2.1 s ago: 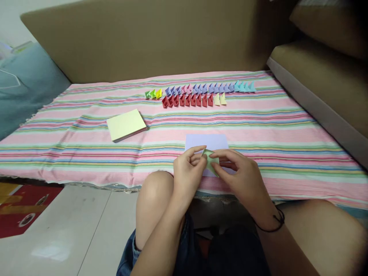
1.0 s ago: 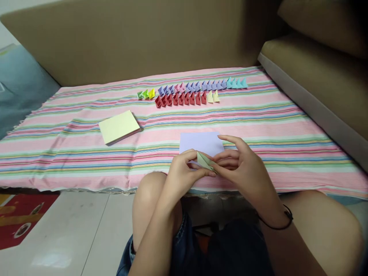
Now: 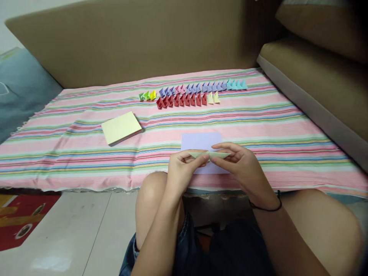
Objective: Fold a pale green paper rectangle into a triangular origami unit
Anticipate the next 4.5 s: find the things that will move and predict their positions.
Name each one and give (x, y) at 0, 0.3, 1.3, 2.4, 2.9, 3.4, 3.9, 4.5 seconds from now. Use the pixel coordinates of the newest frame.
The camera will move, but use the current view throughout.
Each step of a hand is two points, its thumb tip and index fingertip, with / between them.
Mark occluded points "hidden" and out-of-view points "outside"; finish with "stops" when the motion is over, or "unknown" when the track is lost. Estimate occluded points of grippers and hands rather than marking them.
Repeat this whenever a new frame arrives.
pale green origami piece: (208, 155) (205, 155) (197, 160) (197, 133) (186, 126) (180, 115) (175, 113) (173, 109)
left hand: (211, 156)/(209, 154) (209, 155)/(206, 152) (200, 152)/(202, 146) (199, 138)/(198, 132) (191, 130)/(188, 133) (180, 119)/(178, 122) (172, 117)/(172, 121) (165, 111)/(167, 114)
right hand: (211, 158)/(212, 148) (208, 157)/(208, 154) (204, 150)/(208, 152) (200, 132)/(208, 133) (187, 129)/(191, 130) (183, 117)/(187, 117) (182, 108)/(183, 114) (186, 113)/(185, 114)

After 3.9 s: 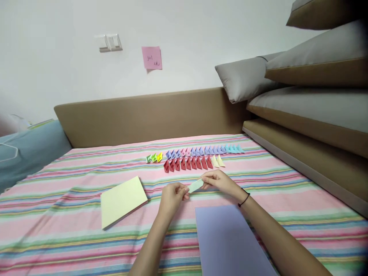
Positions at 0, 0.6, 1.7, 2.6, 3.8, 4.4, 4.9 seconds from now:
pale green origami piece: (195, 186) (192, 182) hidden (227, 163) stops
lavender paper sheet: (229, 242) (229, 242) (229, 242) (229, 242) (201, 227) (199, 231) (202, 229)
paper stack with lavender and yellow faces: (229, 242) (229, 242) (229, 242) (229, 242) (204, 227) (201, 233) (202, 237)
left hand: (189, 187)/(189, 192) (183, 181)/(184, 182) (183, 183)/(186, 184) (197, 198)/(194, 211) (178, 206)/(174, 207) (172, 211)/(171, 214) (205, 255)/(197, 219)

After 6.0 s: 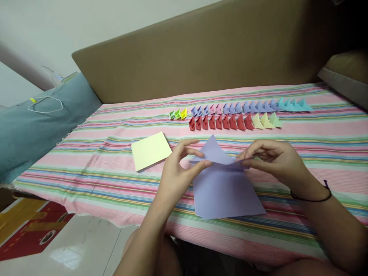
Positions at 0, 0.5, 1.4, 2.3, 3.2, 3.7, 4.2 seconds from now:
lavender paper sheet: (218, 155) (223, 185) (221, 184) (220, 183) (220, 182) (224, 183) (217, 171)
left hand: (210, 161)/(203, 147) (214, 194)/(210, 201) (265, 230)/(237, 189) (254, 220)/(233, 186) (248, 215)/(233, 184) (234, 198)/(230, 178) (211, 178)/(216, 168)
right hand: (242, 163)/(246, 159) (244, 193)/(249, 194) (231, 174)/(232, 172) (233, 172)/(235, 168) (233, 171)/(236, 168) (238, 163)/(241, 165) unknown

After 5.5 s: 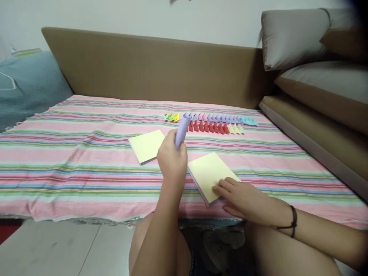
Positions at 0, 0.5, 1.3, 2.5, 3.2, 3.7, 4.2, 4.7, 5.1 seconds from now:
lavender paper sheet: (182, 132) (211, 173) (209, 176) (218, 180) (219, 180) (219, 181) (218, 180) (216, 179) (215, 178)
left hand: (179, 144)/(180, 132) (219, 176)/(217, 164) (231, 179)/(230, 170) (241, 193)/(227, 173) (236, 188)/(227, 174) (242, 193)/(227, 173) (239, 192)/(227, 173) (240, 198)/(226, 173) (239, 196)/(226, 173)
right hand: (226, 199)/(216, 193) (225, 161)/(222, 158) (229, 166)/(220, 158) (228, 170)/(225, 163) (229, 170)/(224, 162) (230, 172)/(225, 162) (228, 169)/(224, 162) (225, 166)/(223, 161) (225, 165)/(223, 161)

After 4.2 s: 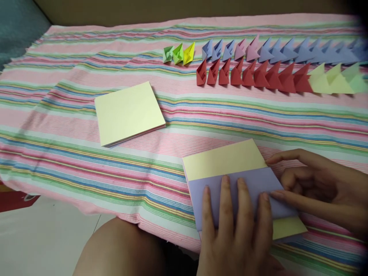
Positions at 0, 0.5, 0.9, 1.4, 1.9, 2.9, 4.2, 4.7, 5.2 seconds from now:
lavender paper sheet: (240, 198) (234, 197) (234, 197) (233, 196) (235, 197) (231, 196) (231, 202) (233, 202) (230, 201)
left hand: (283, 242)/(266, 195) (280, 249)/(264, 195) (279, 247)/(263, 194) (277, 246)/(264, 194) (279, 250)/(264, 192) (287, 259)/(250, 189) outside/(252, 208) outside/(255, 215) outside/(253, 224)
right hand: (273, 191)/(265, 165) (269, 184)/(263, 163) (269, 182)/(263, 164) (270, 181)/(261, 162) (268, 183)/(260, 161) (268, 193)/(247, 183) (266, 197)/(237, 182) stops

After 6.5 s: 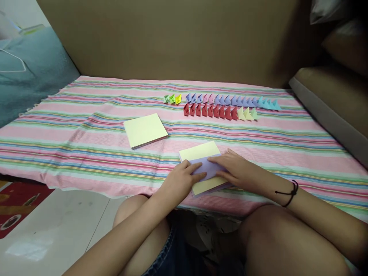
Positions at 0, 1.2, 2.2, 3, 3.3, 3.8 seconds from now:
lavender paper sheet: (205, 168) (209, 165) (208, 167) (220, 137) (217, 145) (218, 152)
left hand: (197, 178)/(207, 174) (196, 178)/(202, 164) (206, 181)/(206, 173) (209, 133)/(209, 138) (209, 137)/(207, 143) (210, 140)/(205, 150)
right hand: (217, 172)/(209, 161) (221, 185)/(215, 177) (240, 173)/(232, 158) (235, 129)/(232, 138) (232, 136)/(230, 145) (227, 141)/(226, 150)

